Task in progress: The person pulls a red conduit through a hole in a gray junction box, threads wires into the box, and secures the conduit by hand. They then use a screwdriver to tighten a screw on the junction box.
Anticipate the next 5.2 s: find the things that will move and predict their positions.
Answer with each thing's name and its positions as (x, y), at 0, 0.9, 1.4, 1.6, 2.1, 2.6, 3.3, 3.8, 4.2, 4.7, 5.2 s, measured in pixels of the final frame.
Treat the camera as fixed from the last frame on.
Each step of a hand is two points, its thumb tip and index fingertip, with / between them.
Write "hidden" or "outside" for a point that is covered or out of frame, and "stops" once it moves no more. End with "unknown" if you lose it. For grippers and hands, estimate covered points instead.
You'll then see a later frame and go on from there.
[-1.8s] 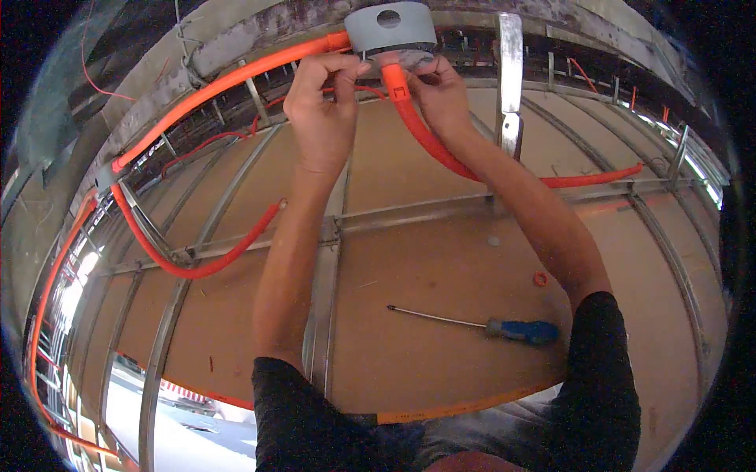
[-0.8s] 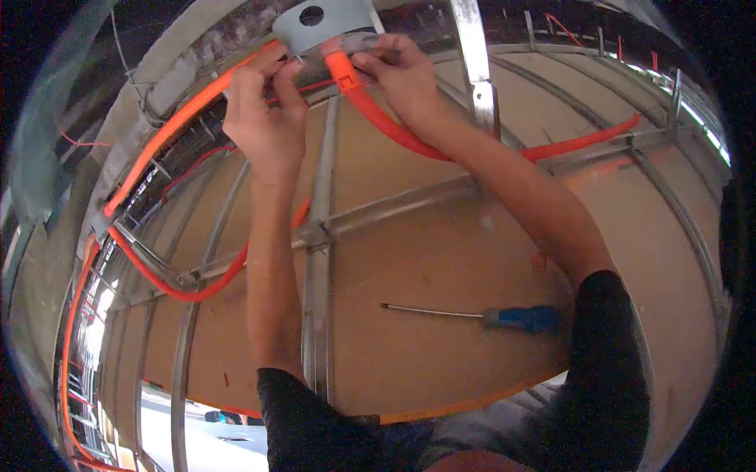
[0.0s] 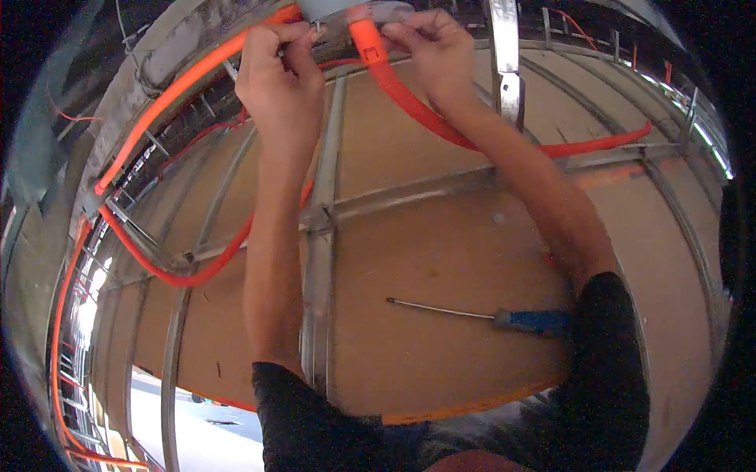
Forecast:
small metal screw: (318, 27) (316, 27) (313, 29) (318, 29) (317, 30) (317, 26) (322, 23) (331, 23) (332, 19) (326, 25) (321, 31)
left hand: (299, 37)/(298, 34) (294, 38)/(299, 36) (294, 39)/(299, 37) (298, 37)/(300, 35) (304, 33)/(303, 34) (309, 32)/(303, 33) (317, 25)/(308, 32) (313, 29)/(313, 30) (311, 29)/(312, 29) (331, 34)/(348, 30) (294, 24)/(372, 4)
right hand: (391, 23)/(400, 23) (386, 30)/(397, 30) (390, 28)/(402, 27) (397, 25)/(406, 25) (402, 21)/(403, 16) (403, 22)/(408, 22) (412, 13)/(416, 11) outside/(413, 7) outside/(406, 9) outside/(400, 18) outside/(409, 5)

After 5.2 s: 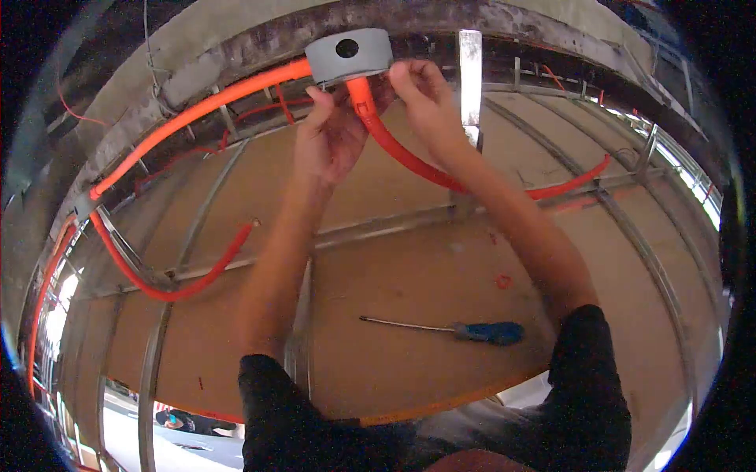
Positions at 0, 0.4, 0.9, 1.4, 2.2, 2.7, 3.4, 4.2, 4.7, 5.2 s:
blue-handled screwdriver: (458, 330) (458, 330) (389, 308) (378, 225) (364, 217) (367, 216) (371, 217) (362, 221) (358, 228) (358, 229)
left hand: (307, 83)/(365, 68) (302, 84)/(365, 65) (299, 86)/(360, 69) (303, 85)/(350, 80) (309, 86)/(350, 82) (310, 90)/(348, 93) (312, 90)/(350, 94) (313, 89)/(345, 88) stops
right hand: (393, 69)/(393, 70) (398, 294)/(399, 273) (394, 320)/(396, 310) (344, 156)/(351, 144) (336, 147)/(341, 141) (337, 142)/(324, 144) (336, 137)/(330, 135) (337, 136)/(335, 133) (330, 137)/(335, 133) (334, 131)/(332, 135)

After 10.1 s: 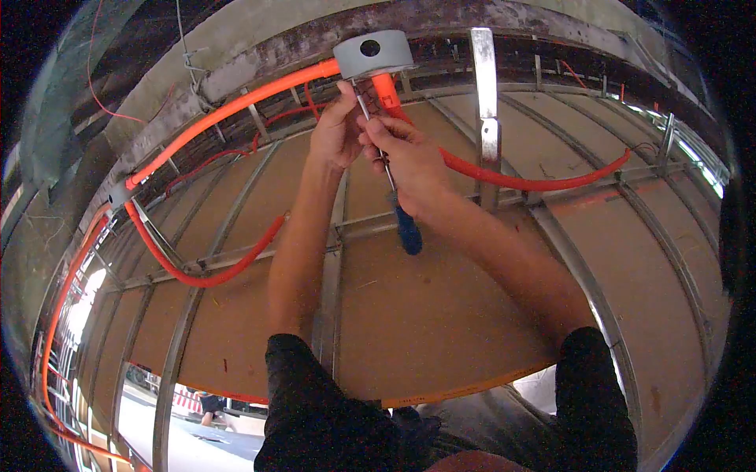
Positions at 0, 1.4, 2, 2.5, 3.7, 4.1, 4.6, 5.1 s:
blue-handled screwdriver: (396, 197) (396, 212) (394, 210) (387, 199) (395, 203) (392, 160) (398, 192) (412, 178)
left hand: (340, 84)/(377, 93) (344, 84)/(372, 85) (346, 86)/(379, 91) (339, 92)/(370, 104) (342, 82)/(352, 80) (340, 83)/(345, 80) (340, 84)/(345, 81) (340, 85)/(341, 76)
right hand: (369, 125)/(360, 125) (362, 126)/(365, 125) (363, 122)/(365, 124) (367, 117)/(356, 126) (365, 133)/(367, 134) (382, 160)/(383, 161) (395, 195)/(396, 199) (404, 192)/(400, 161)

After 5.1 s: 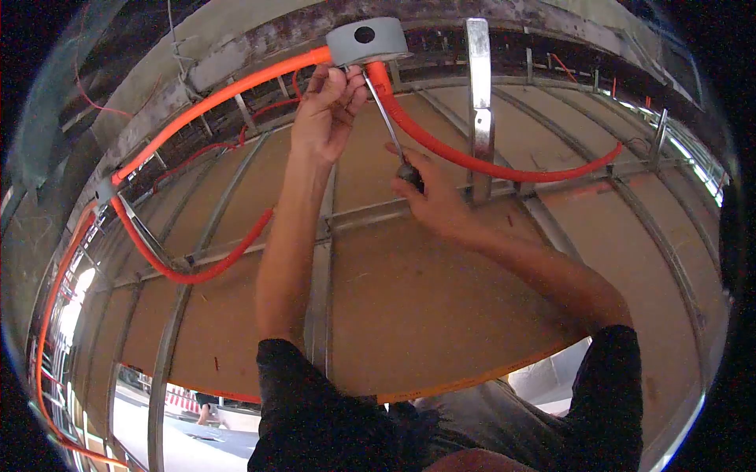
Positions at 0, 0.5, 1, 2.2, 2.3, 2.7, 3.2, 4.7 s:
blue-handled screwdriver: (405, 169) (398, 173) (395, 174) (389, 176) (390, 176) (390, 176) (394, 175) (378, 180)
right hand: (397, 183)/(392, 151) (390, 186)/(384, 153) (389, 187)/(384, 153) (379, 189)/(377, 153) (380, 189)/(378, 153) (381, 190)/(378, 154) (387, 185)/(383, 162) (372, 163)/(362, 172)

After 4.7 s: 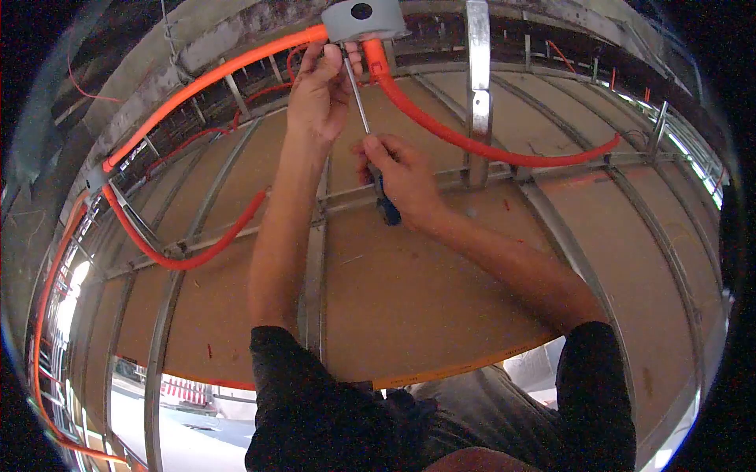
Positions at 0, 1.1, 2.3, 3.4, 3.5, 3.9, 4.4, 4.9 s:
blue-handled screwdriver: (372, 159) (367, 174) (366, 174) (358, 176) (360, 174) (364, 171) (357, 176) (357, 176)
right hand: (366, 142)/(356, 151) (352, 122)/(355, 125) (354, 121)/(345, 125) (344, 116)/(345, 116) (346, 116)/(345, 117) (352, 114)/(341, 114) (344, 109)/(342, 115) (344, 103)/(337, 113)

